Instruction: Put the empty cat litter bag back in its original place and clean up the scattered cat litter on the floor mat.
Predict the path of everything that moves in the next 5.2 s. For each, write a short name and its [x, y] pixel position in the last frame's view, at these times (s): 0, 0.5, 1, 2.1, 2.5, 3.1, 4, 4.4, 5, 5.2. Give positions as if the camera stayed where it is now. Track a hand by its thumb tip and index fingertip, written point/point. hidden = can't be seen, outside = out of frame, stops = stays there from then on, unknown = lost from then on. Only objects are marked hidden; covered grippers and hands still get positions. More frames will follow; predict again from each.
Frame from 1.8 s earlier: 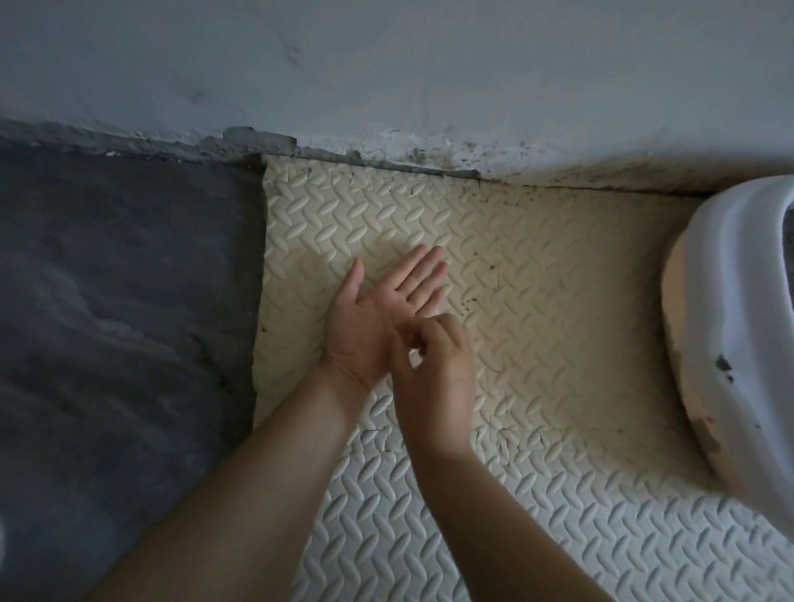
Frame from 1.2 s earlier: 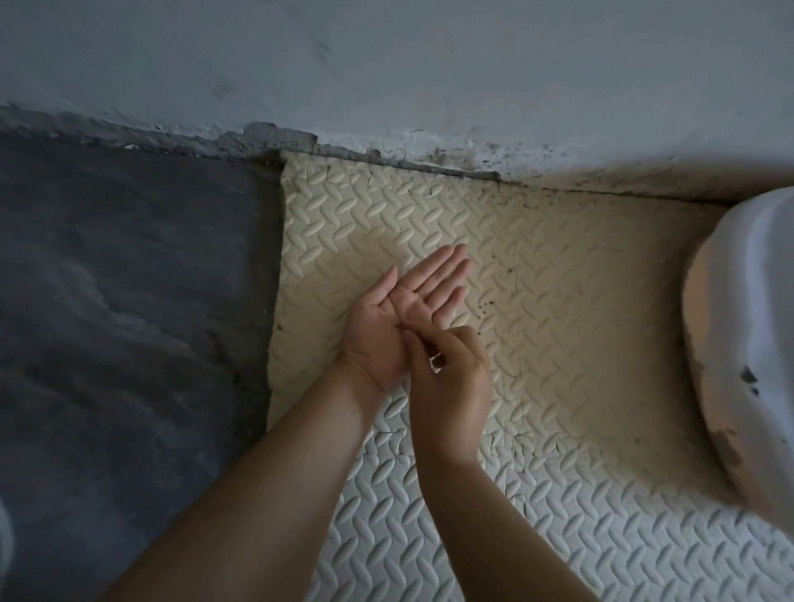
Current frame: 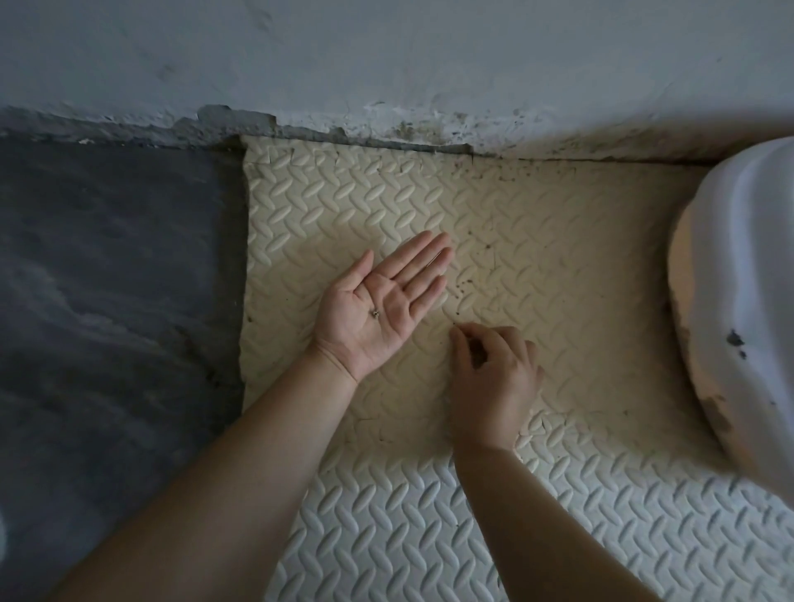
right hand: [454, 330]/[455, 329] [454, 320]/[456, 320] [402, 314]/[410, 320] [492, 241]/[490, 238] [474, 232]/[473, 230] [397, 310]/[402, 312] [474, 279]/[480, 265] [474, 274]/[471, 269] [375, 331]/[375, 318] [387, 318]/[392, 302]

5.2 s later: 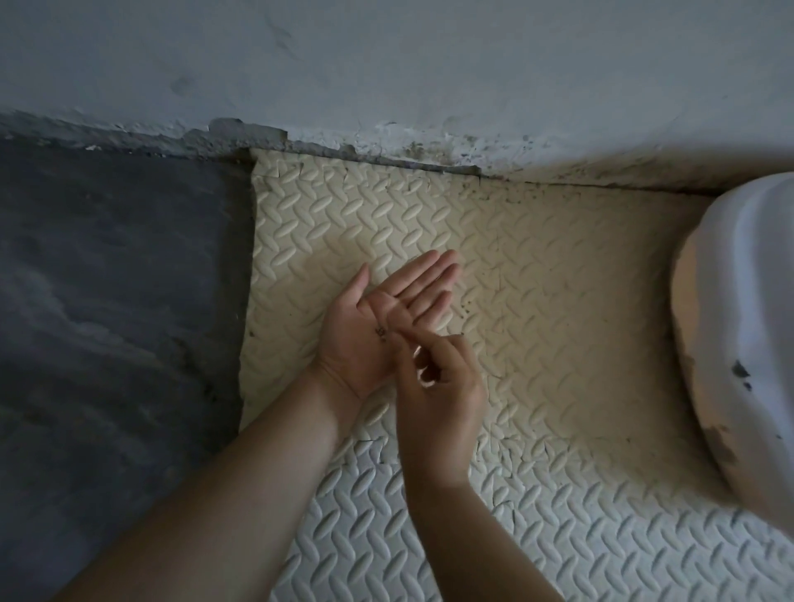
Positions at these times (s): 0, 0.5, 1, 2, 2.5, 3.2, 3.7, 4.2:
right hand: [392, 337]/[398, 321] [463, 309]/[471, 297] [467, 306]/[464, 303] [448, 326]/[460, 311] [465, 324]/[465, 323] [473, 315]/[472, 312] [472, 308]/[471, 306] [380, 337]/[382, 333]

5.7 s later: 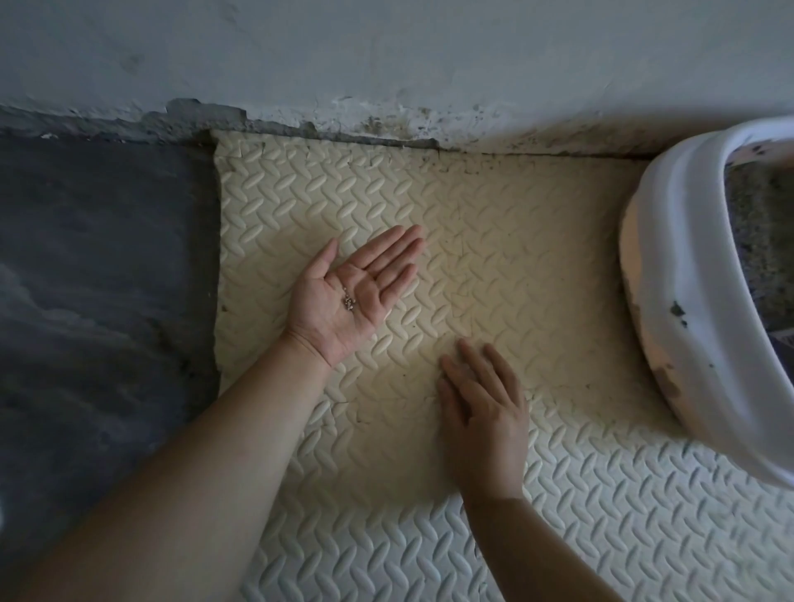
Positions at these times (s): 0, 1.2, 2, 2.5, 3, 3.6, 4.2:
small gray cat litter granules: [349, 302] [351, 314] [260, 346] [272, 357] [293, 353] [343, 338] hidden
left hand: [350, 241]/[414, 241] [336, 250]/[407, 241] [244, 286]/[319, 269] [253, 292]/[330, 276] [278, 289]/[351, 273] [329, 275]/[407, 258] [325, 122]/[461, 95]
right hand: [444, 377]/[447, 355] [387, 305]/[386, 288] [401, 374]/[407, 372] [413, 323]/[414, 323] [417, 327]/[423, 332] [348, 358]/[343, 350] [412, 229]/[408, 255]

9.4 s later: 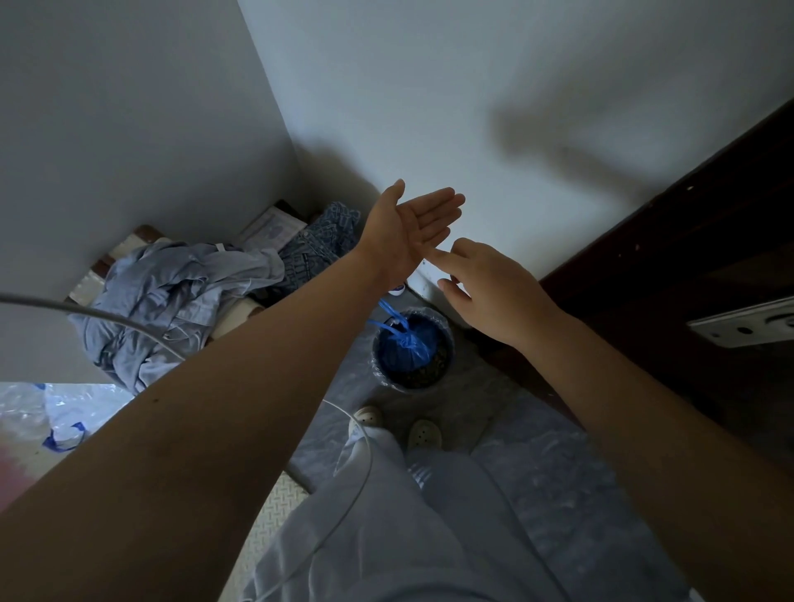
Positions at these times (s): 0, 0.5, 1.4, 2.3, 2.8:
right hand: [442, 280]/[422, 243] [425, 271]/[400, 225] [434, 287]/[414, 244] [441, 309]/[423, 261] [446, 312]/[434, 257]

